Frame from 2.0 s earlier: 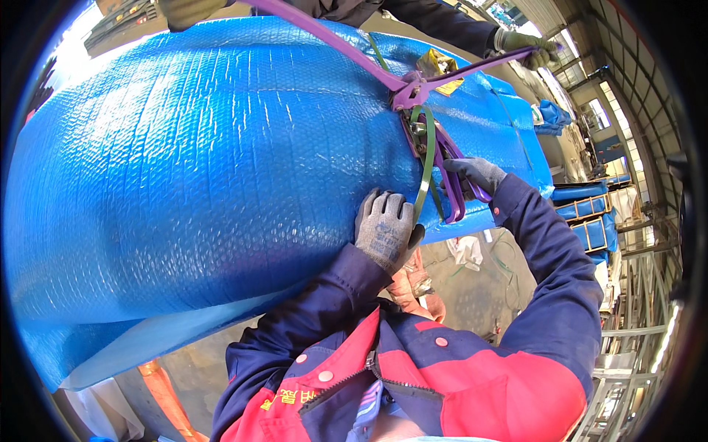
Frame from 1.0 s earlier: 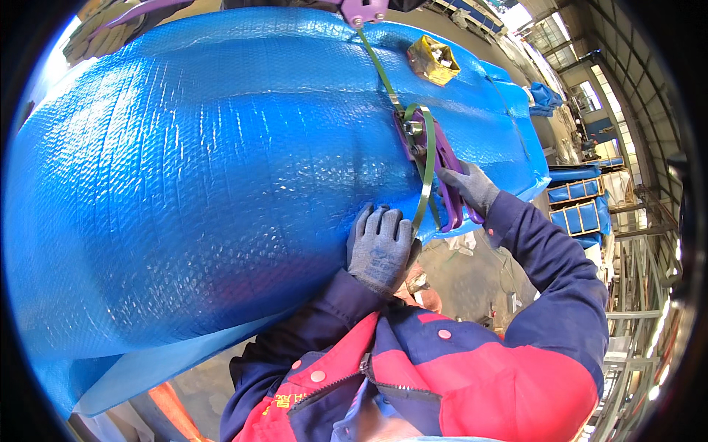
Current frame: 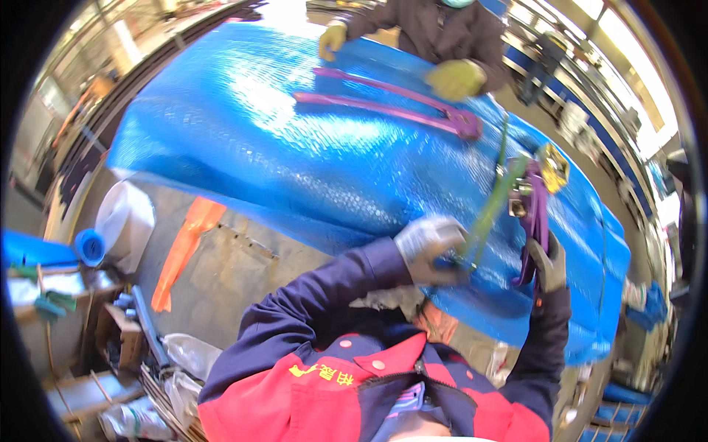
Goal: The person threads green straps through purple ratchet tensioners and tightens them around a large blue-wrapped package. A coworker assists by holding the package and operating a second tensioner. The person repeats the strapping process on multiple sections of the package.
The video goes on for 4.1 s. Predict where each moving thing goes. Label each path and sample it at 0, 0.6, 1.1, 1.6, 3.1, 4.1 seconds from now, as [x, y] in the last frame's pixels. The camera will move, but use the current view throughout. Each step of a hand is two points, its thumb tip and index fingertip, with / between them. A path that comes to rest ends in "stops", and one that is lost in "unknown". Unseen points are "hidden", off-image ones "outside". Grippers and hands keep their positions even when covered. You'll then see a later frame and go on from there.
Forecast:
purple ratchet strap tensioner: [531, 213] [359, 236] [222, 257] [218, 259] [230, 89] [228, 91]
long green plastic strap: [489, 215] [436, 235] [307, 246] [230, 252] [204, 229] [185, 341]
left hand: [463, 279]/[467, 253] [376, 277]/[373, 252] [244, 292]/[237, 275] [227, 295]/[212, 268] [248, 87]/[249, 100] [172, 276]/[179, 267]
right hand: [530, 243]/[528, 232] [385, 281]/[380, 260] [272, 289]/[273, 267] [180, 251]/[181, 219] [190, 157]/[207, 151] [141, 297]/[148, 293]

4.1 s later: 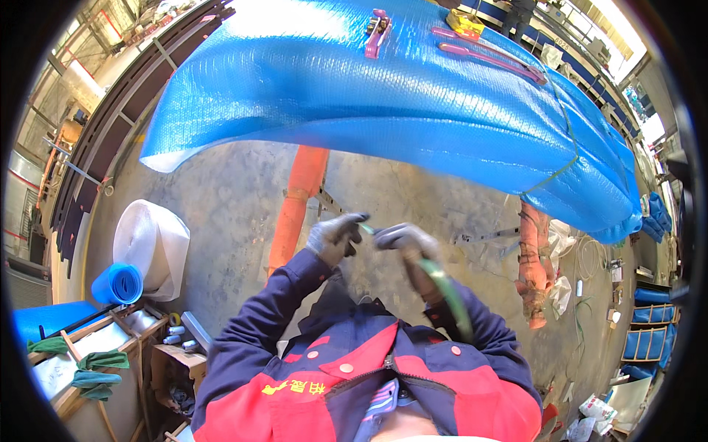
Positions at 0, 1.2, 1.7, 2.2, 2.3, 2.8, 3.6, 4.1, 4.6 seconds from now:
long green plastic strap: [440, 282] [418, 184] [289, 48] outside outside [572, 65] [502, 55] [523, 95] hidden
left hand: [348, 234]/[365, 216] [134, 197]/[135, 194] [268, 134]/[277, 130] [434, 15]/[434, 22] [438, 13]/[436, 18] outside [507, 150]/[497, 133] [425, 226]/[423, 222] [425, 279]/[428, 276]
right hand: [399, 244]/[384, 243] [459, 288]/[464, 273] [644, 264]/[631, 231] [626, 208]/[612, 192] [616, 178]/[601, 170] [564, 101]/[554, 103] [510, 65]/[501, 62] [530, 127]/[522, 115] [454, 182]/[461, 187]

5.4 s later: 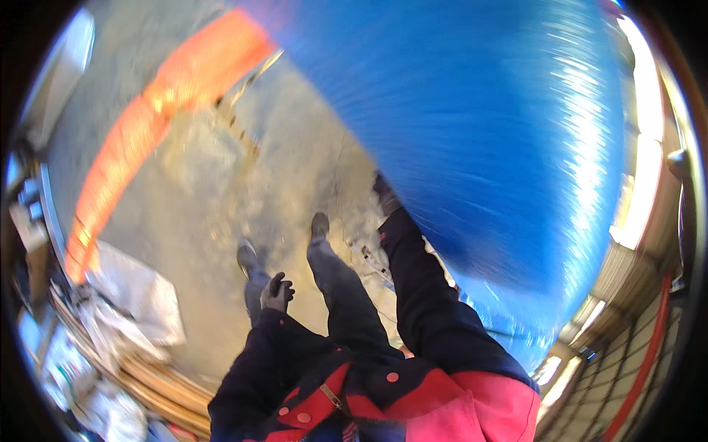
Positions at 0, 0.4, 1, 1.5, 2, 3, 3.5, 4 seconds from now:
purple ratchet strap tensioner: hidden hidden hidden hidden hidden [656, 164] [605, 149] [594, 147]
long green plastic strap: hidden [564, 269] [416, 21] [633, 108] [609, 92] [615, 42] [589, 33] [590, 40]
left hand: [286, 283]/[282, 273] [297, 291]/[361, 270] [277, 144]/[304, 138] [509, 168]/[523, 151] [593, 95]/[593, 94] [597, 40]/[600, 32] [573, 31]/[567, 19] [568, 45]/[560, 37]
right hand: [359, 179]/[357, 176] [293, 282]/[299, 275] [524, 334]/[536, 234] [638, 176]/[636, 158] unknown

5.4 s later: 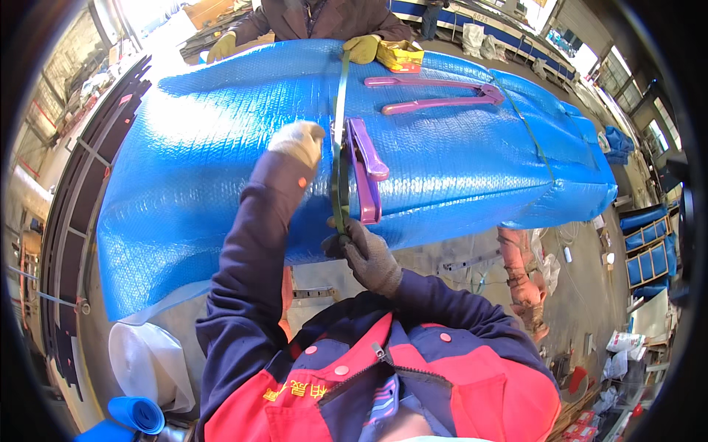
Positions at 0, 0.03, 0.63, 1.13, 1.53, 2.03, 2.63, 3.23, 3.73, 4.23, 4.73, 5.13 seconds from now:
purple ratchet strap tensioner: [361, 164] [361, 164] [358, 162] [383, 159] [386, 157] [390, 155] [388, 156] [367, 166] [365, 162] [378, 164] [384, 165] [371, 171]
long green plastic strap: [337, 166] [336, 166] [342, 204] [349, 194] [346, 199] [347, 195] [346, 189] [352, 191] [352, 214] [356, 224] [352, 241] [351, 252]
left hand: [325, 141]/[330, 142] [323, 128]/[324, 132] [337, 118]/[327, 122] [345, 131]/[341, 130] [343, 140]/[340, 127] [350, 135]/[348, 136] [349, 130]/[351, 140] [365, 128]/[354, 145] [351, 131]/[344, 136] [360, 141]/[351, 141] [366, 144]/[358, 143] [356, 152]/[349, 144]
right hand: [341, 237]/[331, 217] [340, 238]/[331, 217] [340, 155]/[351, 117] [373, 130]/[373, 121] [380, 133]/[377, 122] [382, 132]/[378, 123] [373, 132]/[371, 124] [354, 130]/[360, 120] [345, 125]/[348, 118] [360, 131]/[359, 126] [363, 129]/[362, 126] [354, 134]/[354, 129]

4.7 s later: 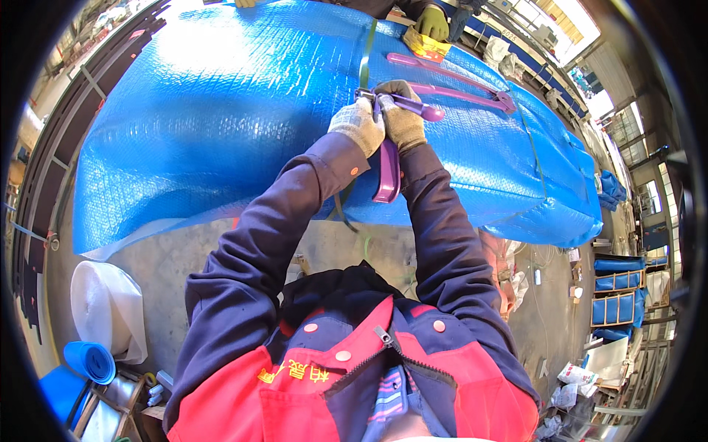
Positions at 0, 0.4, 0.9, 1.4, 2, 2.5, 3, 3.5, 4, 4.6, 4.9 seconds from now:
purple ratchet strap tensioner: [387, 138] [375, 141] [377, 133] [385, 122] [376, 124] [386, 127] [383, 120] [385, 120] [380, 119] [391, 120] [386, 120]
long green plastic strap: [341, 204] [338, 215] [363, 57] [353, 60] [345, 60] [362, 53] [357, 59] [362, 148] [337, 87] [350, 92] [353, 92]
left hand: [378, 111]/[370, 109] [367, 116]/[361, 107] [377, 124]/[366, 101] [382, 116]/[370, 112] [381, 122]/[357, 94] [392, 124]/[370, 100] [393, 125]/[368, 97] [358, 109]/[357, 107] [364, 128]/[329, 105] [357, 126]/[336, 103] [351, 125]/[347, 102]
right hand: [379, 95]/[379, 93] [369, 98]/[370, 94] [367, 145]/[381, 110] [379, 148]/[381, 131] [381, 143]/[380, 136] [402, 155]/[410, 133] [389, 166]/[404, 117] [390, 118]/[399, 113] [383, 111]/[390, 102] [401, 68]/[395, 77] [392, 99]/[391, 96]

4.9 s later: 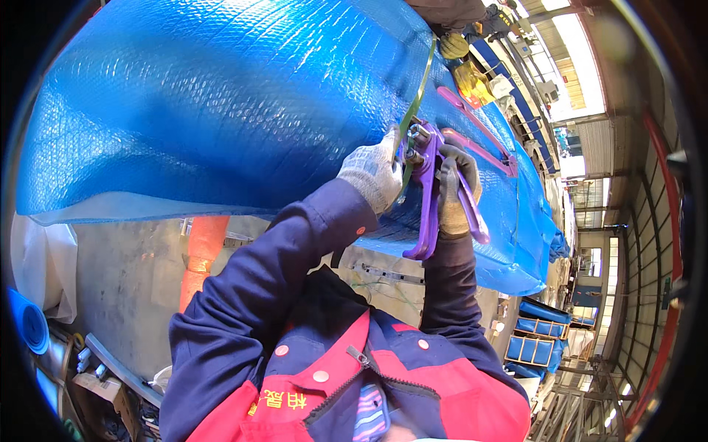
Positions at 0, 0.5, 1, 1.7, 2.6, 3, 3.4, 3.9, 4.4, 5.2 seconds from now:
purple ratchet strap tensioner: [431, 175] [429, 178] [430, 178] [430, 178] [430, 176] [428, 168] [424, 162] [415, 162] [400, 145] [417, 158]
long green plastic strap: [406, 124] [399, 122] [400, 123] [395, 126] [398, 127] [397, 130] [401, 130] [377, 210] [341, 242] [404, 174]
left hand: [390, 160]/[392, 129] [388, 151]/[393, 126] [390, 151]/[396, 119] [379, 153]/[384, 128] [399, 146]/[397, 144] [397, 144]/[398, 148] [400, 142]/[396, 150] [428, 145]/[425, 156] [410, 155]/[406, 154] [399, 222]/[387, 189]
right hand: [451, 160]/[446, 150] [448, 169]/[444, 155] [449, 167]/[443, 156] [451, 173]/[444, 157] [450, 156]/[443, 148] [456, 113]/[444, 118] [452, 94]/[438, 104] [447, 91]/[437, 100] [418, 94]/[424, 95] [430, 95]/[435, 97]

